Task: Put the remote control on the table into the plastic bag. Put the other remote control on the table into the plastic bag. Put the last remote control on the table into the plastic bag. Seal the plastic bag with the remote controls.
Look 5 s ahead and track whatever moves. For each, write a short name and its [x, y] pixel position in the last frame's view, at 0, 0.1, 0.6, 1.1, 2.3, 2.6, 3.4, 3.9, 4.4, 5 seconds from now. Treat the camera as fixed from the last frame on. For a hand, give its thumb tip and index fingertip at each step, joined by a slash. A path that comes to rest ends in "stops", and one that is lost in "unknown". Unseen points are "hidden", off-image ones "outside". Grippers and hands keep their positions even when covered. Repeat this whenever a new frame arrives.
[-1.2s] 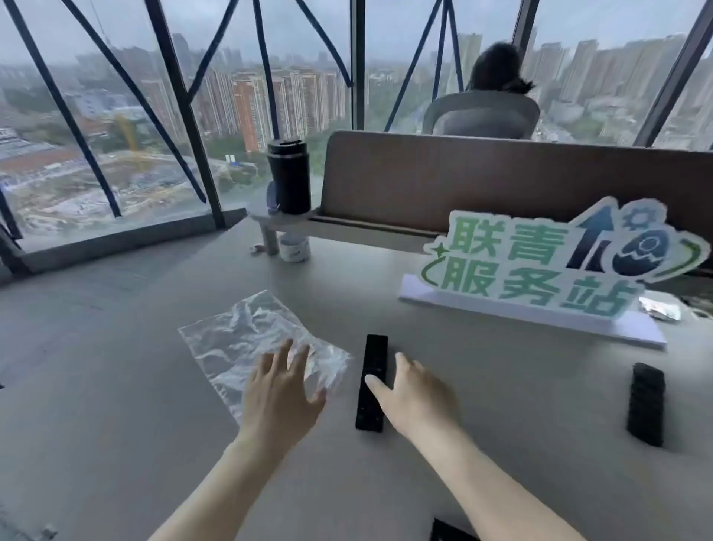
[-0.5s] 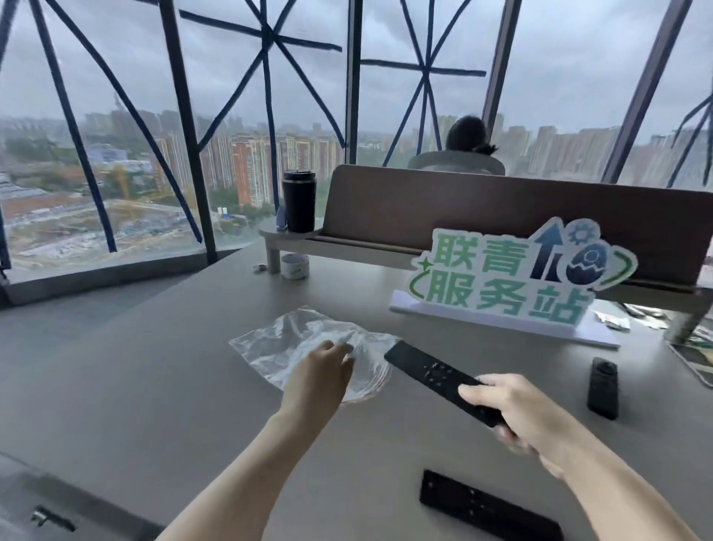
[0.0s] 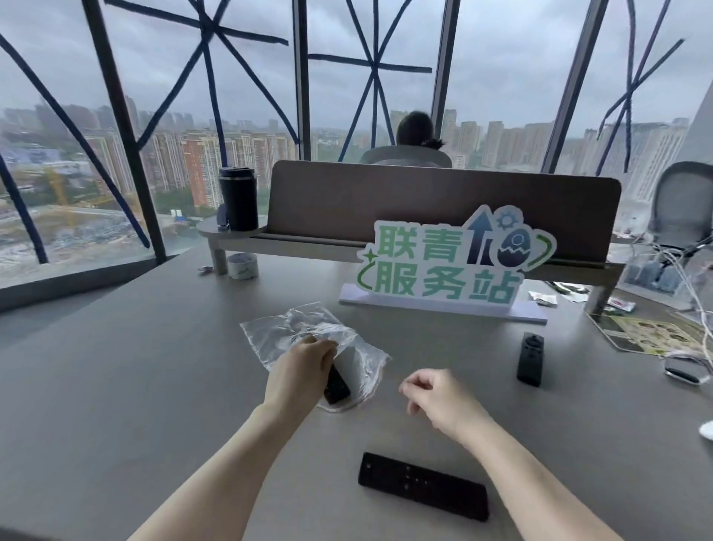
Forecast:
clear plastic zip bag: [315, 352] [315, 353] [316, 367] [326, 366] [343, 373] [347, 381] [354, 369] [392, 388] [443, 395] [450, 387]
black remote control: [423, 486] [423, 486] [458, 450] [407, 396] [407, 396] hidden hidden hidden hidden hidden
black remote control: [530, 358] [530, 358] [530, 358] [530, 358] [476, 405] [384, 401] hidden hidden hidden hidden
left hand: [328, 352]/[327, 363] [332, 352]/[335, 360] [354, 367]/[359, 369] [367, 349]/[374, 345] [379, 350]/[386, 356] [374, 363]/[372, 390] [299, 359]/[306, 352] [340, 276]/[336, 256] [339, 282]/[338, 292] [396, 264]/[401, 273]
right hand: [403, 383]/[400, 398] [412, 414]/[428, 425] [463, 454]/[484, 471] [429, 373]/[423, 387] [513, 402]/[526, 420] [414, 404]/[407, 421] [412, 350]/[409, 350] [459, 254]/[453, 266] [511, 260]/[509, 281] [412, 264]/[420, 276]

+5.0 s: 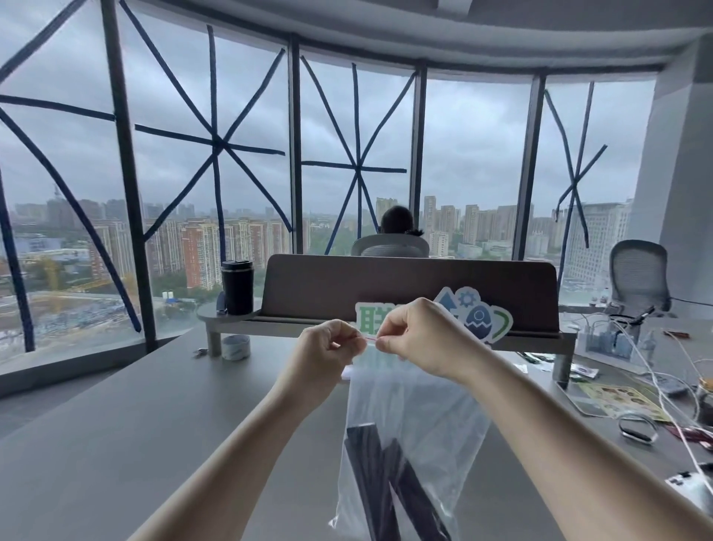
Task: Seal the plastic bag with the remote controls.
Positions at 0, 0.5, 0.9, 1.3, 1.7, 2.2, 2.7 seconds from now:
clear plastic zip bag: [410, 444] [411, 442] [404, 443] [380, 436] [339, 425] [321, 417] [261, 355]
left hand: [362, 341]/[365, 348] [363, 340]/[362, 348] [356, 343]/[353, 353] [323, 340]/[328, 343] [273, 332]/[281, 334] [245, 330]/[253, 331] [204, 302]/[206, 301]
right hand: [373, 341]/[379, 350] [374, 336]/[379, 348] [366, 337]/[367, 346] [396, 343]/[404, 355] [411, 343]/[416, 355] [383, 325]/[393, 339] [302, 287]/[298, 297]

